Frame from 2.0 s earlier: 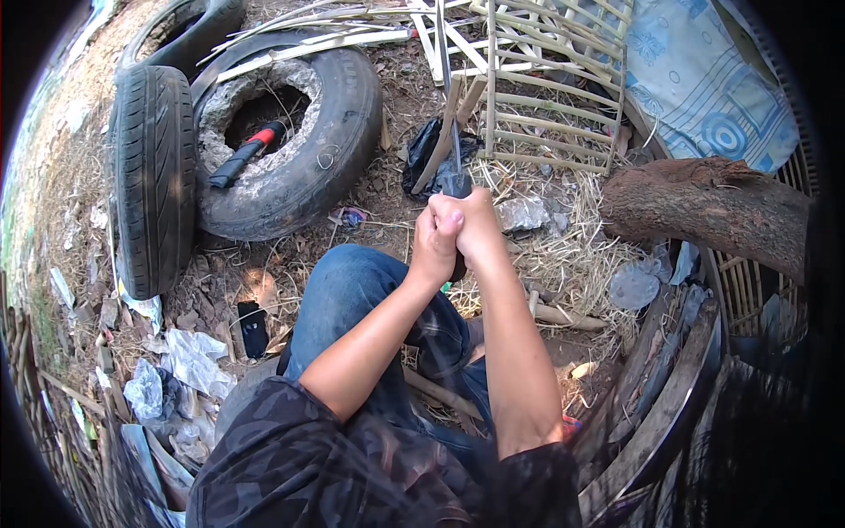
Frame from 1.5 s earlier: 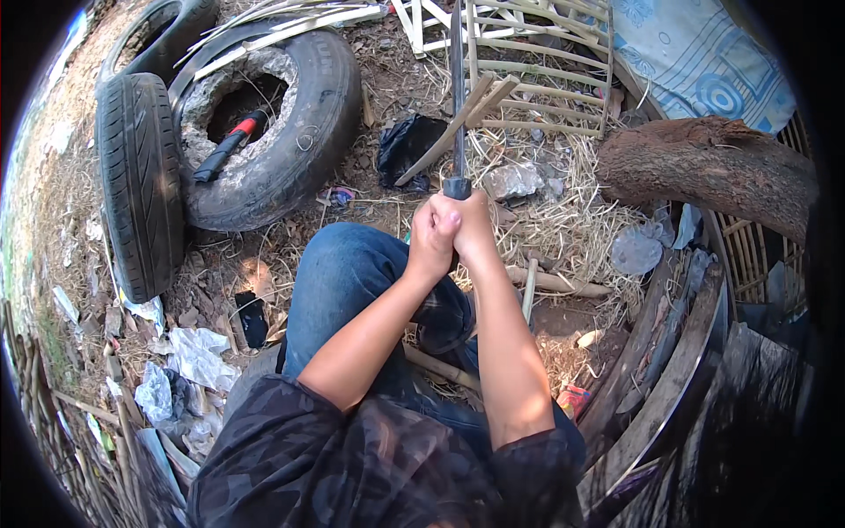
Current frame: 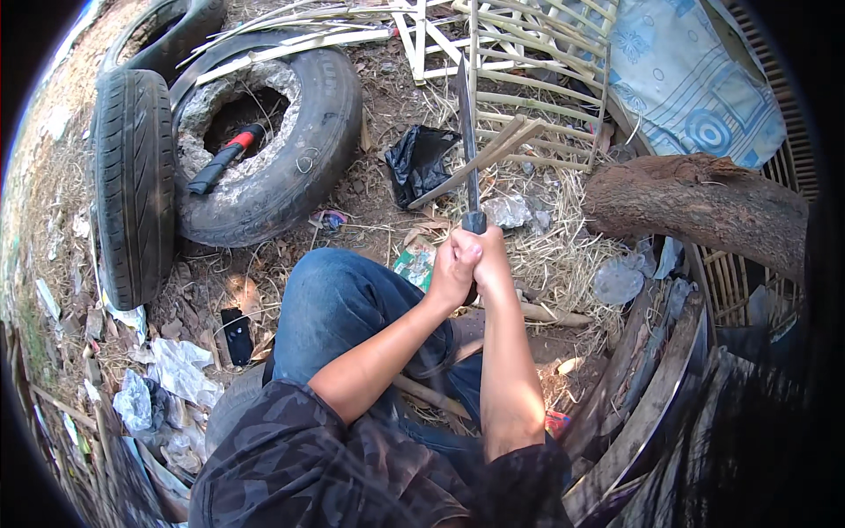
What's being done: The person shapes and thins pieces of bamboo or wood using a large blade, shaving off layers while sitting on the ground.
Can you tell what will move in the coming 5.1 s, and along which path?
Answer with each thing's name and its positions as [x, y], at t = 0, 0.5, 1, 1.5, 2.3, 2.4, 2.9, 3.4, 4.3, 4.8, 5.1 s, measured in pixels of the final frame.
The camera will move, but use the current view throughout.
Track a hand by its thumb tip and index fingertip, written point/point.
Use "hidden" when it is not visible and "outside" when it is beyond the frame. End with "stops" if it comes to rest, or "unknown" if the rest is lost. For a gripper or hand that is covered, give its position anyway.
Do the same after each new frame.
machete with dark handle: [470, 165] [462, 172] [446, 151] [464, 173] [441, 217] [447, 218] [546, 223] [558, 264] [418, 206] [432, 163] [416, 148]
split bamboo strip: [475, 162] [489, 176] [465, 134] [504, 192] [497, 176] [516, 180] [588, 258] [604, 303] [454, 153] [459, 110] [410, 99]
black plastic bag: [419, 161] [419, 161] [419, 161] [419, 161] [419, 161] [418, 172] [418, 203] [382, 222] stops
left hand: [480, 247]/[477, 244] [476, 247]/[470, 249] [454, 211]/[457, 218] [463, 236]/[463, 243] [477, 186]/[474, 151] [485, 202]/[492, 163] [385, 191]/[389, 155] [412, 157]/[396, 125] [447, 153]/[434, 142] [354, 120]/[346, 121] [350, 116]/[342, 114]
right hand: [456, 235]/[462, 246] [451, 239]/[454, 250] [435, 210]/[441, 222] [446, 236]/[447, 245] [428, 232]/[434, 240] [435, 238]/[438, 246] [519, 307]/[521, 303] [522, 323]/[523, 323] [404, 240]/[410, 249] [418, 216]/[422, 227] [407, 216]/[408, 227]

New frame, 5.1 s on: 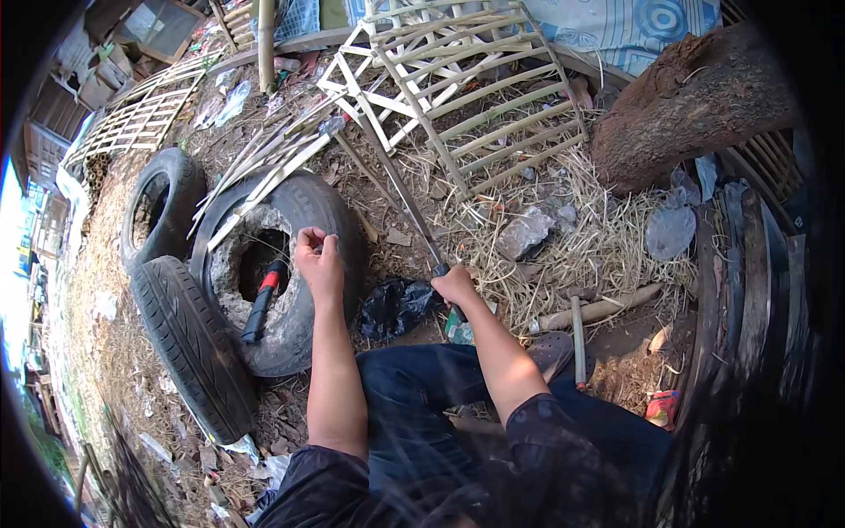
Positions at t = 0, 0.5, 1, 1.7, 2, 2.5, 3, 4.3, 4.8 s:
machete with dark handle: [416, 218] [418, 227] [445, 224] [452, 246] [449, 211] [470, 277] [473, 272] [417, 235] [440, 252]
split bamboo strip: [385, 178] [388, 179] [430, 165] [455, 211] [479, 161] [487, 188] [495, 215] [340, 144] [400, 175]
left hand: [331, 236]/[324, 238] [332, 236]/[325, 235] [339, 238]/[332, 232] [348, 233]/[345, 228] [347, 235]/[343, 229] [353, 238]/[346, 233] [481, 256]/[469, 221] [269, 237]/[270, 233] [306, 218]/[296, 218]
right hand: [439, 282]/[444, 291] [435, 272]/[444, 274] [457, 276]/[461, 284] [457, 284]/[457, 289] [455, 261]/[467, 269] [463, 286]/[464, 288] [471, 298]/[479, 303] [439, 289]/[446, 296] [455, 295]/[458, 302]

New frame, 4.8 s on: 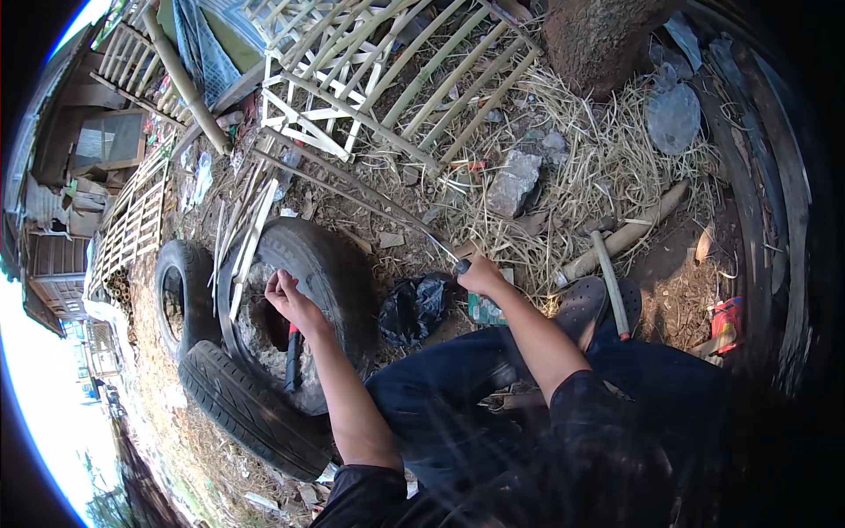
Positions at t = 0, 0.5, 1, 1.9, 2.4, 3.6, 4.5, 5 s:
machete with dark handle: [433, 239] [452, 247] [438, 250] [558, 204] [527, 209] [661, 212] [746, 253] [744, 265]
split bamboo strip: [350, 189] [366, 198] [398, 205] [393, 208] [396, 217] [613, 245] [601, 320] [611, 309]
left hand: [278, 275]/[276, 274] [264, 292]/[274, 285] [305, 256]/[306, 261] [437, 232]/[426, 242] [423, 232]/[417, 237] [593, 323]/[586, 324] [499, 315]/[514, 312] [499, 361]/[504, 355]
right hand: [465, 276]/[471, 282] [478, 283]/[488, 282] [482, 291]/[490, 286] [570, 285]/[575, 291] [549, 296]/[558, 298] [606, 305]/[626, 307] [669, 269]/[682, 276] [672, 265]/[684, 270]

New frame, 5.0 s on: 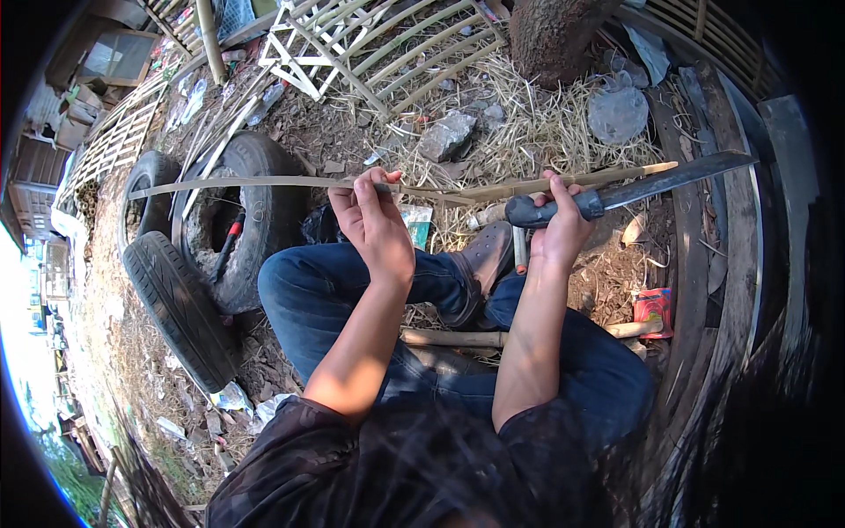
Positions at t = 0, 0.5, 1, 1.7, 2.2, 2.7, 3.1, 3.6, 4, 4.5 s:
machete with dark handle: [640, 189] [661, 164] outside outside outside [385, 116] outside [540, 97] [576, 62] [515, 174]
split bamboo strip: [482, 194] [506, 196] outside outside [385, 14] [469, 39] [466, 114] [490, 158] [507, 164] [546, 141]
left hand: [357, 181]/[363, 180] [398, 198]/[409, 203] [288, 44]/[271, 13] unknown
right hand: [554, 176]/[570, 186] [558, 169]/[578, 179] [581, 23]/[600, 26] outside outside [526, 150]/[536, 111] [629, 110]/[658, 101] [634, 168]/[641, 140] [656, 163]/[668, 149] [609, 202]/[621, 179]

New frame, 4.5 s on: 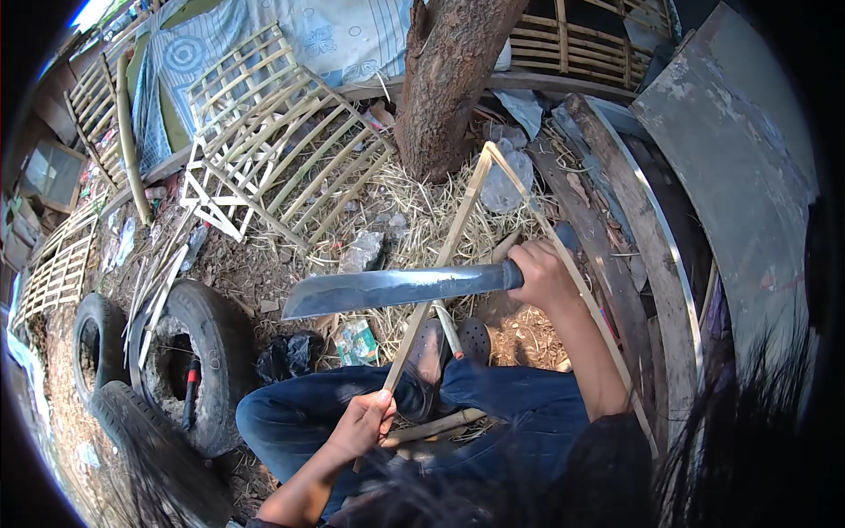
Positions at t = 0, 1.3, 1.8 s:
machete with dark handle: [429, 284] [501, 186] [565, 210]
split bamboo strip: [446, 251] [488, 281] [510, 288]
left hand: [386, 391]/[389, 419] [433, 367]/[426, 405] [456, 417]/[455, 417]
right hand: [514, 276]/[517, 254] [494, 293]/[495, 283] [516, 273]/[527, 277]

